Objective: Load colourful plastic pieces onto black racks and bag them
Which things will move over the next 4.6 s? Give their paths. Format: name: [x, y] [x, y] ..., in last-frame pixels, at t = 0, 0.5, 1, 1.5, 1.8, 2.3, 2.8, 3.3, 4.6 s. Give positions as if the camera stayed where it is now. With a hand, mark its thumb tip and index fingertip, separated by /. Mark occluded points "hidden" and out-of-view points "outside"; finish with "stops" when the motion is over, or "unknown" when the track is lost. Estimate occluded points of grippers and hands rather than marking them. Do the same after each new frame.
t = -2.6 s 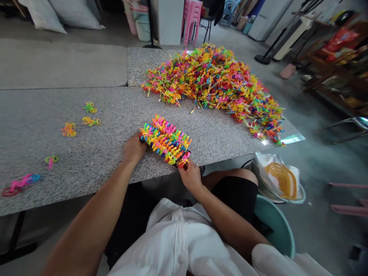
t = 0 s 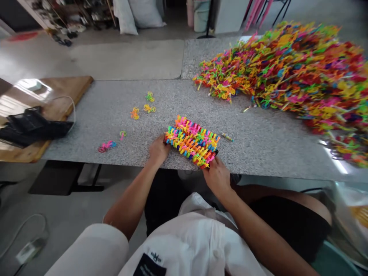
pink, blue and red plastic pieces: [107, 146] [109, 145] [109, 148] [128, 138] [211, 146] [219, 157] [217, 163] [214, 164] [215, 147]
yellow plastic stick: [247, 110] [247, 110] [247, 123] [249, 147] [223, 155] [229, 161] [232, 166] [227, 171] hidden
left hand: [168, 144]/[170, 140] [110, 137]/[108, 135] [107, 153]/[109, 149] [132, 138]/[129, 141] [210, 154]/[199, 156] [224, 161]/[214, 156] [220, 168]/[215, 166] [217, 171]/[210, 173] [168, 144]/[163, 136]

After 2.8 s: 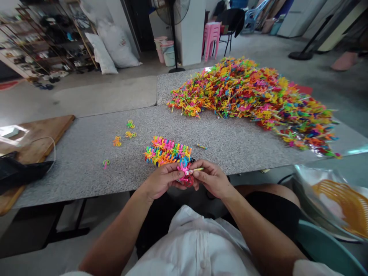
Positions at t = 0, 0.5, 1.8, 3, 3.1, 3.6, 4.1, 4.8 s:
pink, blue and red plastic pieces: [185, 170] [186, 172] [193, 157] hidden hidden hidden hidden hidden
orange and yellow plastic pieces: [117, 141] [117, 141] [117, 141] [113, 141] [113, 140] [165, 159] [174, 171] [180, 173]
green and white plastic stick: [201, 146] [201, 146] [201, 146] [204, 149] [205, 146] [178, 163] [182, 169] [186, 174]
left hand: [186, 174]/[187, 174] [188, 178]/[185, 182] [150, 164]/[145, 157] unknown
right hand: [193, 173]/[190, 171] [194, 180]/[189, 177] [191, 161]/[190, 161] [206, 151]/[207, 152] [205, 151]/[208, 152] [179, 164]/[177, 164] [185, 167]/[185, 170] [190, 174]/[188, 179]

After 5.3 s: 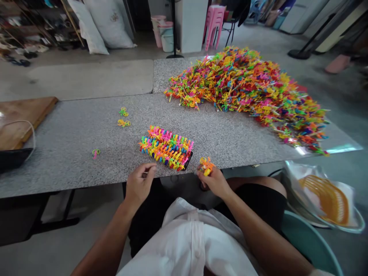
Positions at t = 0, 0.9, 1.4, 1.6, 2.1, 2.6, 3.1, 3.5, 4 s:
black rack loaded with colourful pieces: [167, 149] [166, 149] [159, 148] [159, 147] [159, 148] [159, 147] [159, 148] [160, 147] [163, 147]
orange and yellow plastic pieces: [206, 166] [186, 163] hidden hidden hidden hidden hidden hidden hidden
pink and blue plastic piece bundle: hidden hidden hidden hidden [231, 121] [220, 127] [218, 120] [208, 133] [192, 145]
yellow looped plastic piece with stick: hidden hidden hidden hidden [227, 124] [219, 131] [223, 133] stops
left hand: [155, 169]/[157, 166] [145, 153]/[146, 151] [144, 151]/[142, 150] stops
right hand: [193, 173]/[196, 174] [184, 169]/[186, 168] [213, 137]/[211, 138] [236, 114]/[237, 115] [228, 132]/[228, 137] [225, 136]/[225, 137] [223, 126]/[221, 126] [204, 140]/[204, 141] [189, 152]/[188, 153]

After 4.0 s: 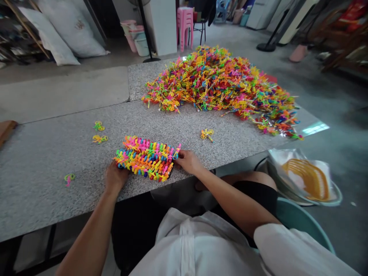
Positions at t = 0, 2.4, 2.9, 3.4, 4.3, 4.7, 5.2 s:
black rack loaded with colourful pieces: [147, 159] hidden hidden [169, 150] stops
clear plastic bag: hidden [288, 158] [284, 162] [274, 172] [230, 155] [218, 156] [213, 133]
right hand: [174, 159]/[174, 161] [280, 170]/[279, 172] unknown

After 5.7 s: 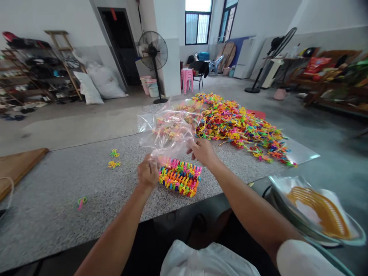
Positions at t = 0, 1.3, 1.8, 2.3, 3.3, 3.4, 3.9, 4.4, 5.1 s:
black rack loaded with colourful pieces: [179, 177] [184, 192] [178, 216] [179, 213] [182, 213] [183, 211] [181, 210] [181, 211] [183, 211]
clear plastic bag: [170, 130] [173, 166] [174, 175] [187, 156] [176, 168] [178, 162] [175, 166] [183, 186] [183, 184]
left hand: [153, 159]/[157, 167] [149, 189]/[152, 188] [149, 190]/[153, 194] [156, 184]/[155, 189] [156, 191]/[155, 191] [154, 186]/[155, 184] [153, 181]/[154, 185] [156, 219]/[161, 220] [161, 221]/[160, 229]
right hand: [181, 139]/[186, 151] [180, 168]/[180, 172] [183, 188]/[185, 197] [186, 180]/[184, 185] [193, 182]/[192, 181] [190, 176]/[191, 173] [185, 177]/[185, 180] [197, 196]/[194, 195] [200, 200]/[199, 204]

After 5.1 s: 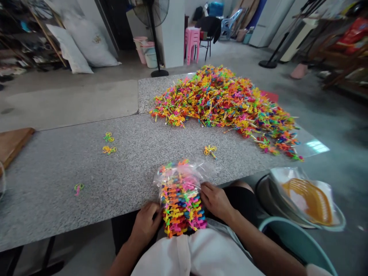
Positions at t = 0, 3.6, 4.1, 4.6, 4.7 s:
black rack loaded with colourful pieces: [182, 201] [188, 160] stops
clear plastic bag: [183, 176] [187, 154] stops
small white label: hidden [288, 177] [202, 202] [194, 174] [194, 176]
left hand: [160, 209]/[158, 216] [193, 176]/[190, 171] [193, 177]/[193, 175] [194, 181]/[195, 183] [195, 182]/[196, 183]
right hand: [199, 191]/[197, 194] [284, 178]/[283, 178] [209, 198]/[207, 199] [197, 176]/[197, 177] [194, 173]/[195, 175]

